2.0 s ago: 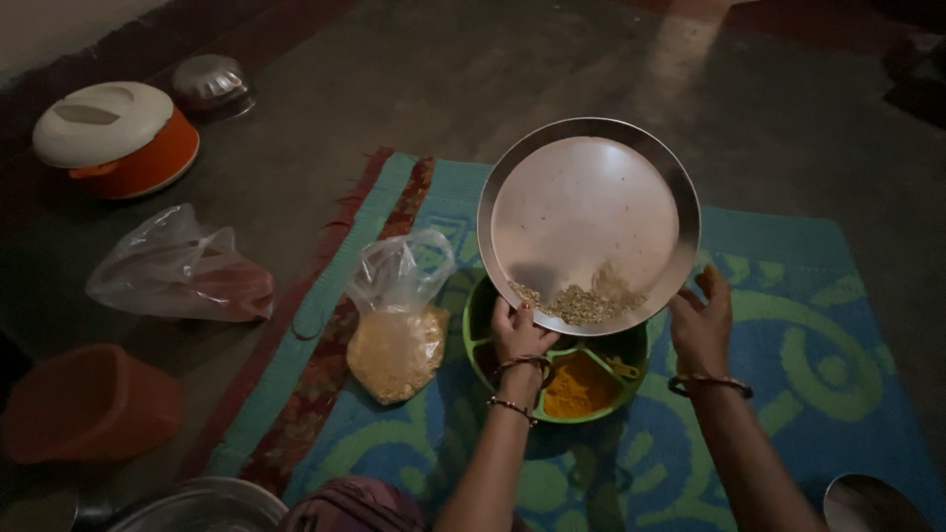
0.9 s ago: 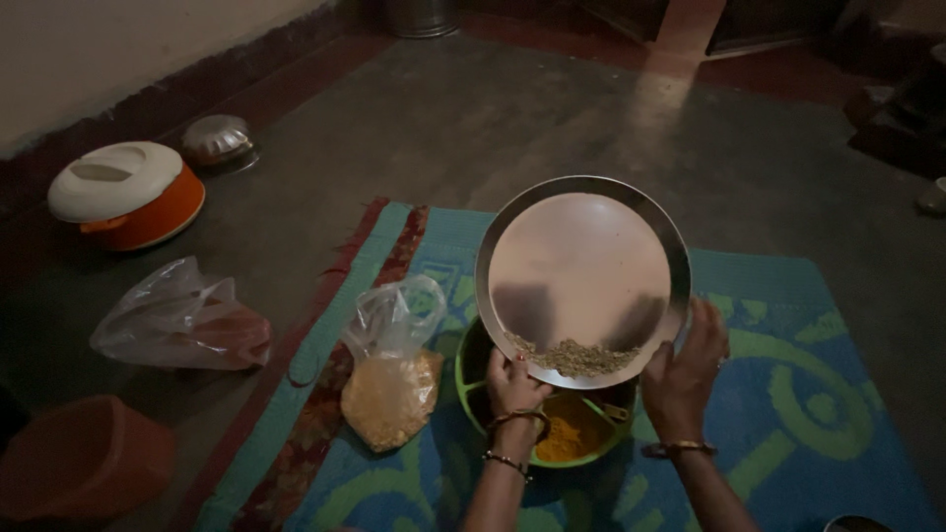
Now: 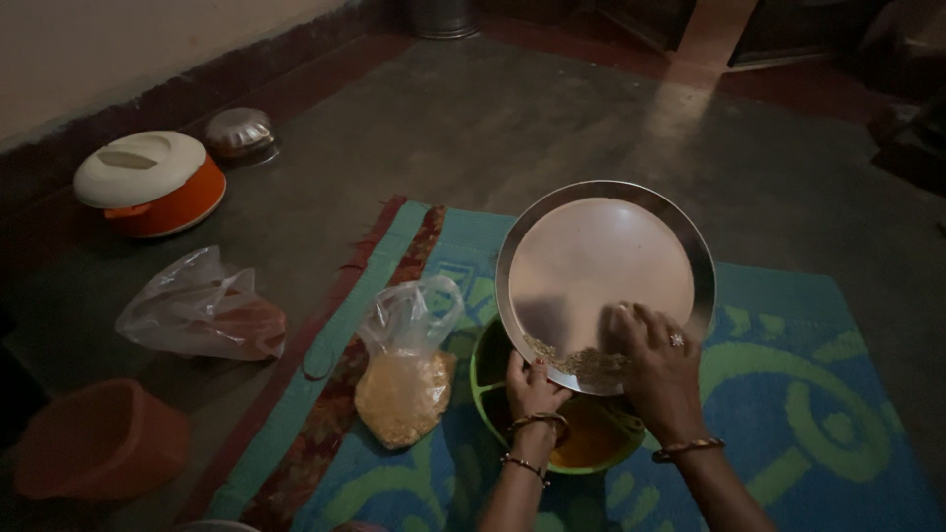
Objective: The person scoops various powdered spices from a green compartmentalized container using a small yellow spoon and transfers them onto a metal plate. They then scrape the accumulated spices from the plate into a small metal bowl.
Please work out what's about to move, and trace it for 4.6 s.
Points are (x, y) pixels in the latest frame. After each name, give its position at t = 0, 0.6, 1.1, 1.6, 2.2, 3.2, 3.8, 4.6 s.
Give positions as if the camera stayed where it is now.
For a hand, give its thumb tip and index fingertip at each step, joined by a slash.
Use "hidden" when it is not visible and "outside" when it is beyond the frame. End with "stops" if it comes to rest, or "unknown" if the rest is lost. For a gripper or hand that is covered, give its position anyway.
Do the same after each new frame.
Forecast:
left hand: (539, 359)/(533, 343) (541, 353)/(544, 341) (545, 354)/(550, 340) (549, 355)/(542, 340) (552, 355)/(547, 337) stops
right hand: (623, 370)/(619, 313) (566, 375)/(562, 322) (565, 380)/(539, 354) (631, 388)/(613, 347) (608, 396)/(608, 357) (613, 411)/(599, 378) (635, 409)/(623, 371) (630, 425)/(605, 384)

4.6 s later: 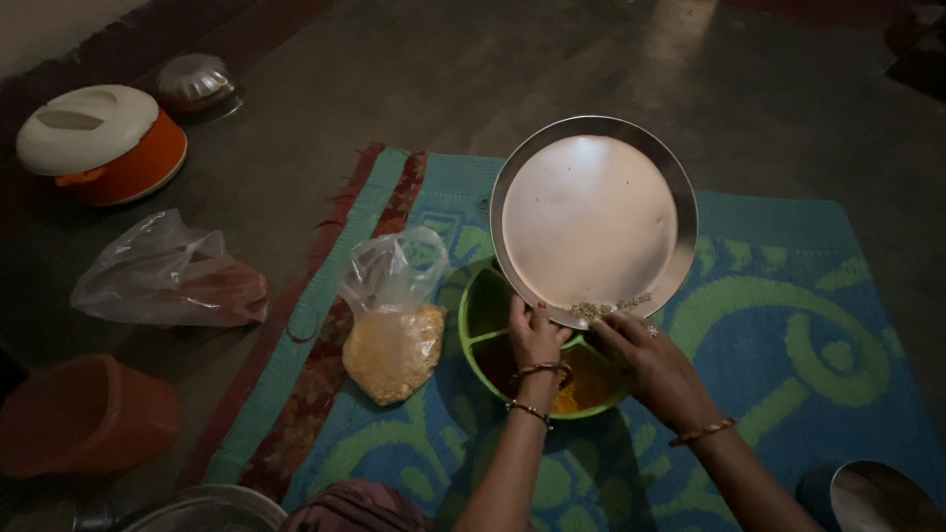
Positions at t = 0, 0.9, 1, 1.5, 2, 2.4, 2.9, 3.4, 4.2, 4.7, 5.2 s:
right hand: (618, 362)/(590, 323) (599, 349)/(576, 311) (612, 350)/(590, 303) (621, 340)/(607, 300) (601, 348)/(589, 314) (616, 366)/(593, 326) (613, 337)/(598, 306) (614, 344)/(608, 312) (612, 370)/(596, 330) (621, 354)/(616, 301) (602, 352)/(595, 313)

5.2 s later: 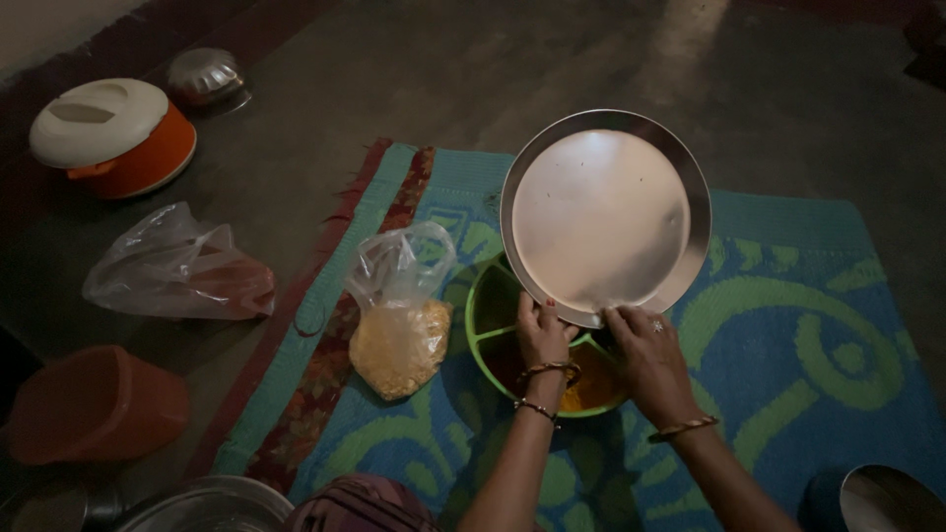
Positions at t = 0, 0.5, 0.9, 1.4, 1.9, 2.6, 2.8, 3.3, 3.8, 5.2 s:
round steel plate: (606, 219) (607, 218) (607, 219) (607, 219) (606, 220) (627, 229) (679, 237) (751, 311) (762, 325) (762, 325)
left hand: (551, 298)/(545, 281) (552, 298)/(547, 283) (551, 297)/(546, 282) (552, 297)/(548, 283) (551, 299)/(545, 284) (577, 298)/(572, 284) (612, 300)/(605, 285) (704, 358)/(698, 312) (700, 399)/(678, 359) (532, 362)/(529, 301)
right hand: (611, 350)/(604, 311) (613, 348)/(602, 317) (610, 359)/(601, 324) (634, 356)/(623, 322) (625, 350)/(626, 323) (726, 310)/(720, 313) (749, 318)/(726, 328) (750, 398)/(772, 393) (749, 384)/(743, 392) (635, 338)/(627, 322)

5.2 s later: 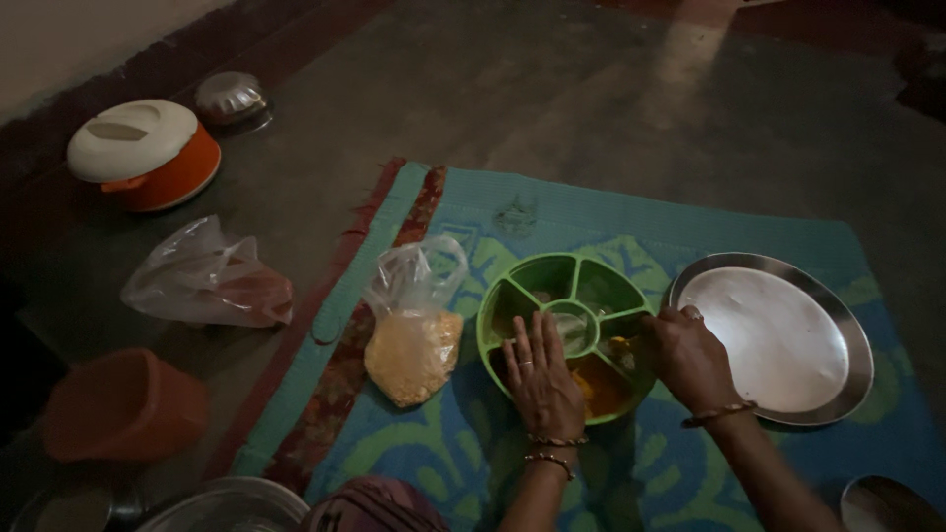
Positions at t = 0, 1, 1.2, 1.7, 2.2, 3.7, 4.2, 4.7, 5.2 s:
small yellow spoon: (624, 346) (620, 342) (620, 347) (616, 349) (625, 359) (618, 366) stops
left hand: (545, 368)/(542, 309) (550, 369)/(546, 310) (543, 368)/(545, 309) (557, 367)/(544, 313) (548, 365)/(545, 314) (460, 499)/(453, 464) outside outside outside
right hand: (644, 345)/(636, 330) (641, 347)/(635, 332) (640, 355)/(633, 336) (637, 365)/(640, 356) (646, 389)/(643, 371) (528, 507)/(541, 495) (394, 519)/(392, 508) outside outside

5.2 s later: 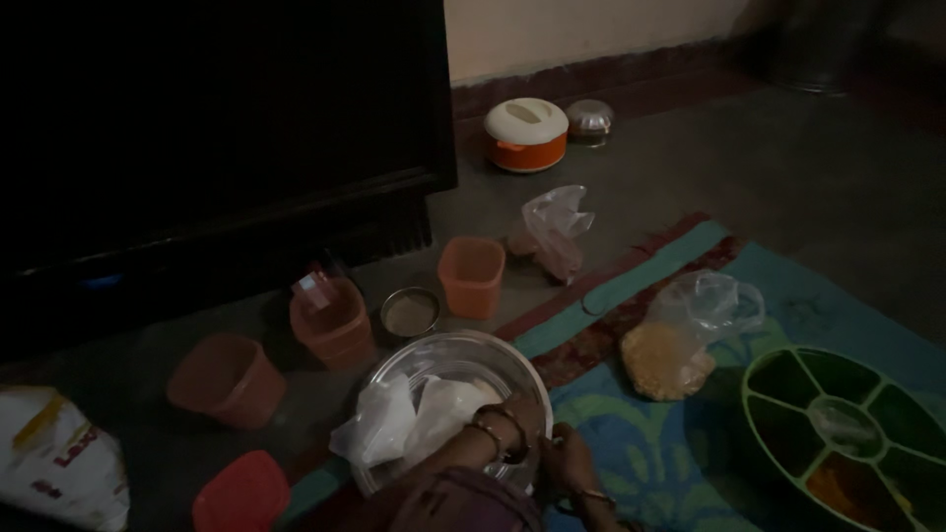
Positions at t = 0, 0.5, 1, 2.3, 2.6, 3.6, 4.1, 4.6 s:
green compartment spice box: (846, 436) (846, 436) (846, 436) (846, 436) (846, 436) (846, 436) (831, 423) (820, 442)
small steel bowl of brown spice: (411, 313) (411, 313) (411, 313) (411, 310) (417, 296) (708, 433) (670, 419) (668, 406)
left hand: (531, 448)/(520, 438) (506, 376)/(502, 359) (518, 341)/(505, 311) (437, 314)/(440, 320) (441, 310)/(444, 322) (713, 474)/(712, 475) (688, 448)/(684, 453) (731, 408)/(724, 394)
right hand: (541, 438)/(552, 445) (595, 401)/(597, 404) (575, 373)/(574, 393) (535, 347)/(527, 353) (532, 347)/(529, 353) (814, 485)/(813, 482) (775, 450)/(776, 446) (864, 527)/(844, 520)

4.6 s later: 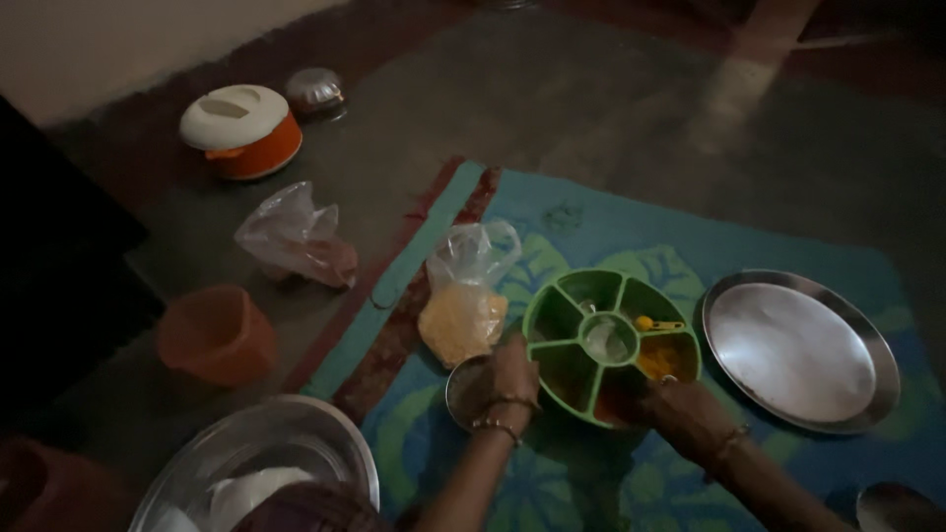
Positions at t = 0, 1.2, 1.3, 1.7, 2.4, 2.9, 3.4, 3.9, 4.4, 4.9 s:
small steel bowl of brown spice: (477, 392) (484, 390) (483, 390) (483, 395) (480, 387) (475, 409) (479, 396) (486, 393) (502, 396) (523, 451)
small yellow spoon: (653, 324) (653, 324) (653, 324) (653, 324) (623, 323) (602, 322) (522, 368) (518, 384) (516, 392) (549, 432)
left hand: (533, 360)/(524, 348) (534, 343)/(521, 340) (535, 346)/(524, 348) (542, 377)/(517, 357) (549, 378)/(522, 358) (551, 383)/(520, 375) (444, 366)/(440, 379) (460, 387)/(459, 389) (476, 399)/(464, 403) (500, 434)/(480, 448)
right hand: (655, 419)/(642, 418) (629, 410)/(610, 399) (605, 413)/(590, 394) (613, 342)/(605, 322) (578, 303)/(578, 294) (622, 351)/(613, 326) (557, 379)/(549, 365) (534, 400)/(535, 389) (532, 412)/(533, 400) (582, 438)/(585, 425)

